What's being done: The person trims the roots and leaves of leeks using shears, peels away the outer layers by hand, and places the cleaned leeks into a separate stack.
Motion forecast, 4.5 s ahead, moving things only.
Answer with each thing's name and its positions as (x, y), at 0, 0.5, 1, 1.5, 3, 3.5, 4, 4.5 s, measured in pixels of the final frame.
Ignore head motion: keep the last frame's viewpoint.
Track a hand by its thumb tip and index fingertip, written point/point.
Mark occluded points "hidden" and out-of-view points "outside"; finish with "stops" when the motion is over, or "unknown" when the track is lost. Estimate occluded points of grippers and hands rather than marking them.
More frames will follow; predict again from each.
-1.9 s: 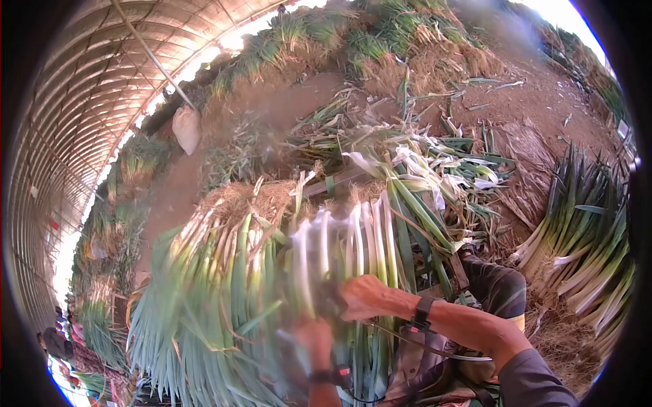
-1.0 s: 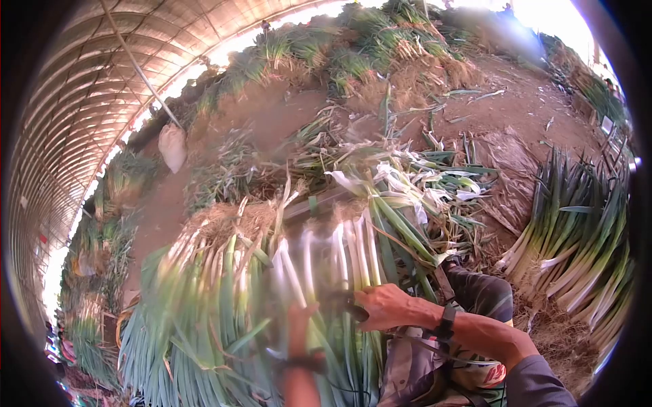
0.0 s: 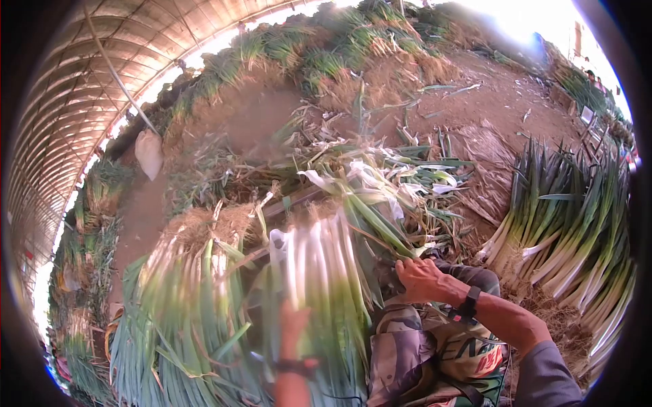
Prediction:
bunch of peeled leeks: (320, 297) (329, 296) (326, 294) (324, 293) (334, 310) (331, 323) (341, 327) (335, 336)
handful of leek peelings: hidden hidden hidden hidden hidden (391, 179) (391, 184) (421, 191)
left hand: (307, 309)/(297, 302) (318, 308)/(310, 299) (329, 304)/(320, 289) (320, 311)/(317, 301) (357, 324)/(352, 304) (347, 336)/(337, 315) (355, 339)/(340, 318) (347, 346)/(345, 345)
right hand: (400, 294)/(403, 267) (357, 290)/(363, 287) (344, 284)/(357, 272) (342, 283)/(344, 291) (345, 317)/(340, 304) (379, 287)/(384, 245) (386, 187)/(391, 191) (424, 208)/(416, 199)

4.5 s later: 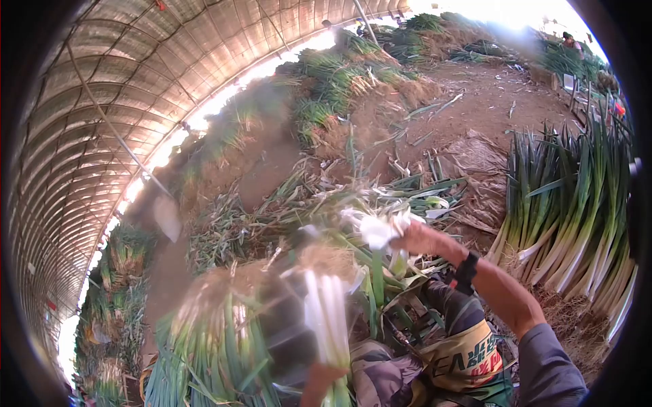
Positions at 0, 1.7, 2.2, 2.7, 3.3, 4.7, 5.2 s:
bunch of peeled leeks: (333, 361) (326, 376) hidden hidden (356, 394) (320, 401) (279, 380)
handful of leek peelings: (375, 234) (339, 258) hidden hidden (288, 254) hidden hidden
left hand: (343, 369)/(344, 368) (322, 398)/(329, 389) unknown
right hand: (390, 245)/(383, 238) (346, 252)/(337, 250) unknown

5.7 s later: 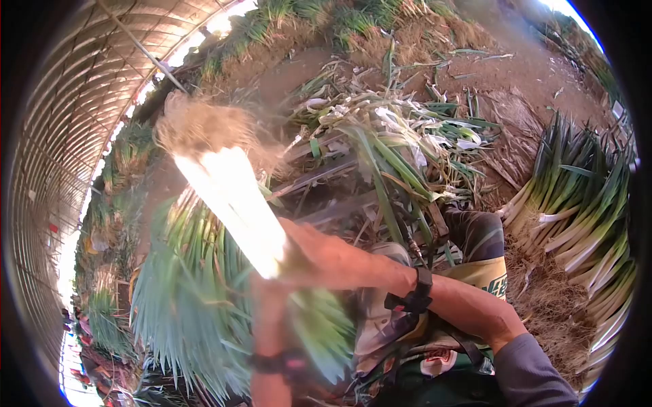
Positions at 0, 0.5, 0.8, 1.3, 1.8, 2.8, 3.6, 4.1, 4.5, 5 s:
bunch of peeled leeks: (280, 265) (110, 163) (247, 10) (401, 221) (400, 207) (402, 220) (411, 219) (405, 222) stops
left hand: (295, 272)/(276, 248) (74, 93)/(75, 99) outside (471, 236)/(486, 212) (428, 247)/(424, 224) (395, 261)/(391, 244) (415, 240)/(418, 231) (416, 244)/(414, 238) (426, 242)/(422, 236) (427, 247)/(418, 240)
right hand: (286, 275)/(286, 221) (405, 234)/(400, 200) (449, 219)/(442, 136) (506, 266)/(504, 216) (498, 279)/(493, 230) (498, 274)/(496, 224) (499, 275)/(498, 222) (496, 279)/(498, 224) stops

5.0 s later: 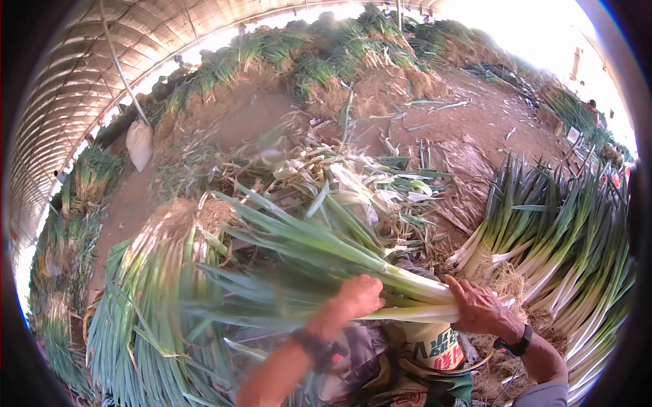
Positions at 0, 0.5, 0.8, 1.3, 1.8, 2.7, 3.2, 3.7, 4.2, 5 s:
bunch of peeled leeks: (357, 280) (358, 277) (361, 278) (373, 276) (358, 275) (591, 227) hidden hidden hidden hidden
left hand: (382, 303)/(373, 297) (381, 303)/(382, 304) (381, 303)/(382, 304) (294, 269)/(297, 269) (128, 160)/(119, 136) unknown
right hand: (450, 326)/(451, 279) (450, 324)/(450, 279) (452, 319)/(449, 279) (460, 316)/(454, 279) (455, 319)/(453, 280) unknown

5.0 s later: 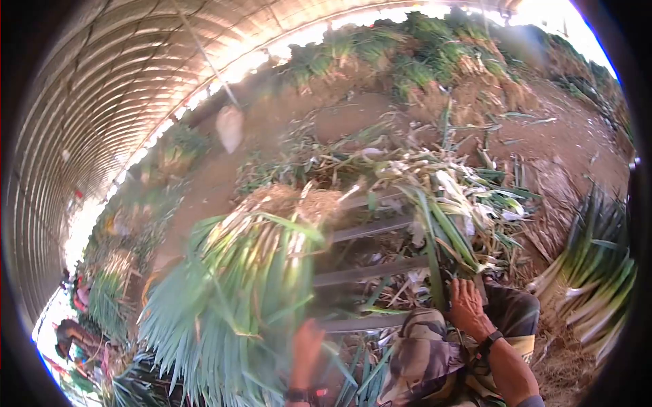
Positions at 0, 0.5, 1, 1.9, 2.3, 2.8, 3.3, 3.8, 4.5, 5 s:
single thin leek: hidden hidden hidden (322, 243) (350, 228) (375, 227) (398, 145) (401, 170) stops
left hand: (322, 333)/(311, 321) (262, 288)/(249, 277) (286, 266)/(266, 252) (316, 248)/(308, 241) (348, 239)/(344, 233) (367, 238)/(367, 238) (321, 134)/(314, 133) (300, 281)/(285, 264) (288, 259)/(263, 249) (304, 280)/(282, 259)
right hand: (445, 314)/(456, 280) (440, 314)/(459, 279) (436, 295)/(445, 261) (461, 299)/(458, 267) (466, 295)/(461, 266) (463, 300)/(460, 268) (463, 300)/(459, 268) (460, 304)/(455, 270) stops

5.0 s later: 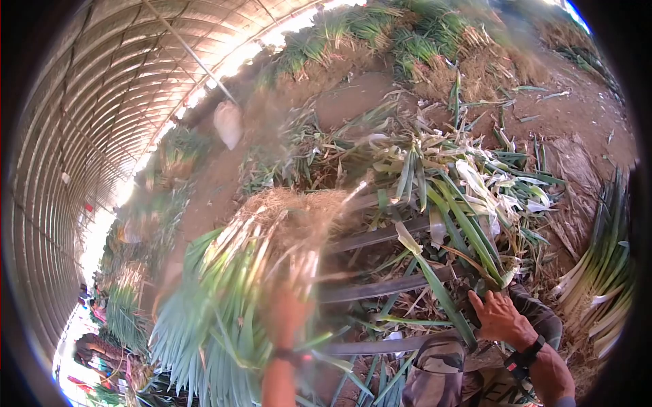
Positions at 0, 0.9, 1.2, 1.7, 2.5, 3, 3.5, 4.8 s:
black shears: (467, 303) (467, 303) (467, 303) (467, 303) (467, 303) (467, 303) (467, 303) (472, 361)
bunch of unpeeled leeks: (290, 295) (294, 297) (327, 324) (398, 302) (395, 296) (386, 302) (387, 296) (396, 308)
left hand: (309, 303)/(282, 282) (305, 303)/(282, 284) (339, 328)/(324, 309) (418, 297)/(398, 276) (387, 315)/(377, 310) (405, 308)/(388, 294) (389, 297)/(375, 293) (442, 336)/(437, 331)
right hand: (479, 334)/(476, 292) (481, 334)/(477, 294) (482, 334)/(477, 294) (482, 335)/(478, 296) (481, 332)/(479, 292) (484, 325)/(486, 295) (484, 325)/(491, 300) (480, 398)/(489, 360)

